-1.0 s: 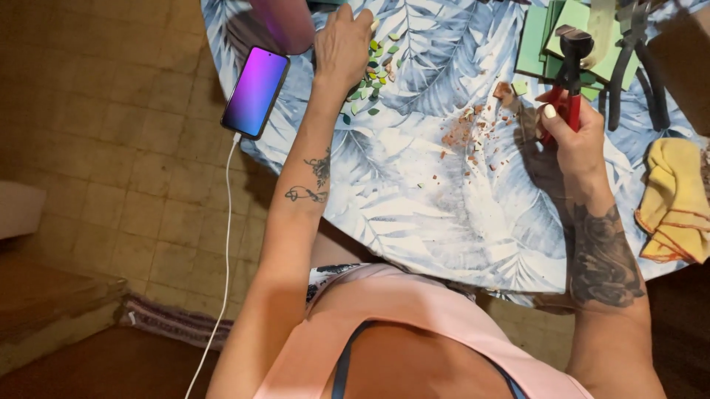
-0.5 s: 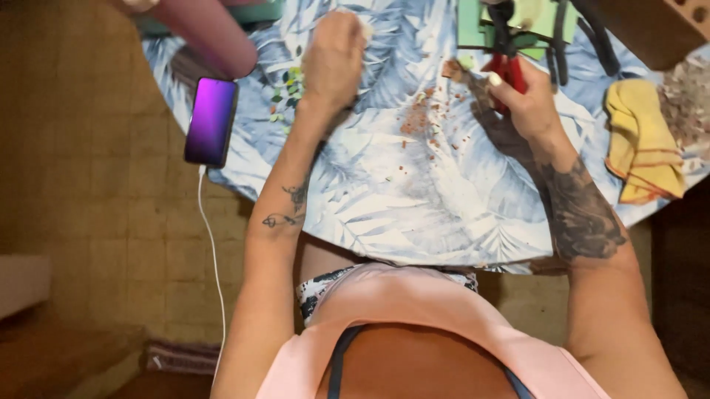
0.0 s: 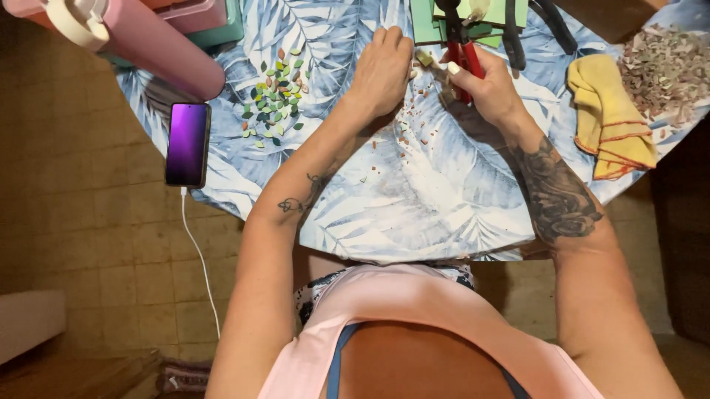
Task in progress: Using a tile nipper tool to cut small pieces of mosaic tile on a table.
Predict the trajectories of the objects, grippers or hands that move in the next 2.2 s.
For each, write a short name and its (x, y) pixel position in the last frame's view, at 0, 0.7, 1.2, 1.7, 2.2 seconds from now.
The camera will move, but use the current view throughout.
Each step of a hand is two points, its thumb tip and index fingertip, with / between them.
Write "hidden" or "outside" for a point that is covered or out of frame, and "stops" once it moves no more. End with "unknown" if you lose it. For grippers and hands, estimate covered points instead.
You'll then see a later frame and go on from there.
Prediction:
red-handled tile nipper: (458, 42) (430, 32) (414, 74) (416, 79) (417, 81)
small light green tile piece: (423, 58) (373, 50) (366, 61) (367, 64) (369, 67)
left hand: (405, 63)/(403, 56) (363, 61)/(372, 39) (359, 61)/(359, 53) (360, 63)/(358, 54) (364, 67)/(362, 58)
right hand: (451, 70)/(444, 63) (430, 64)/(424, 59) (433, 96)/(432, 69) stops

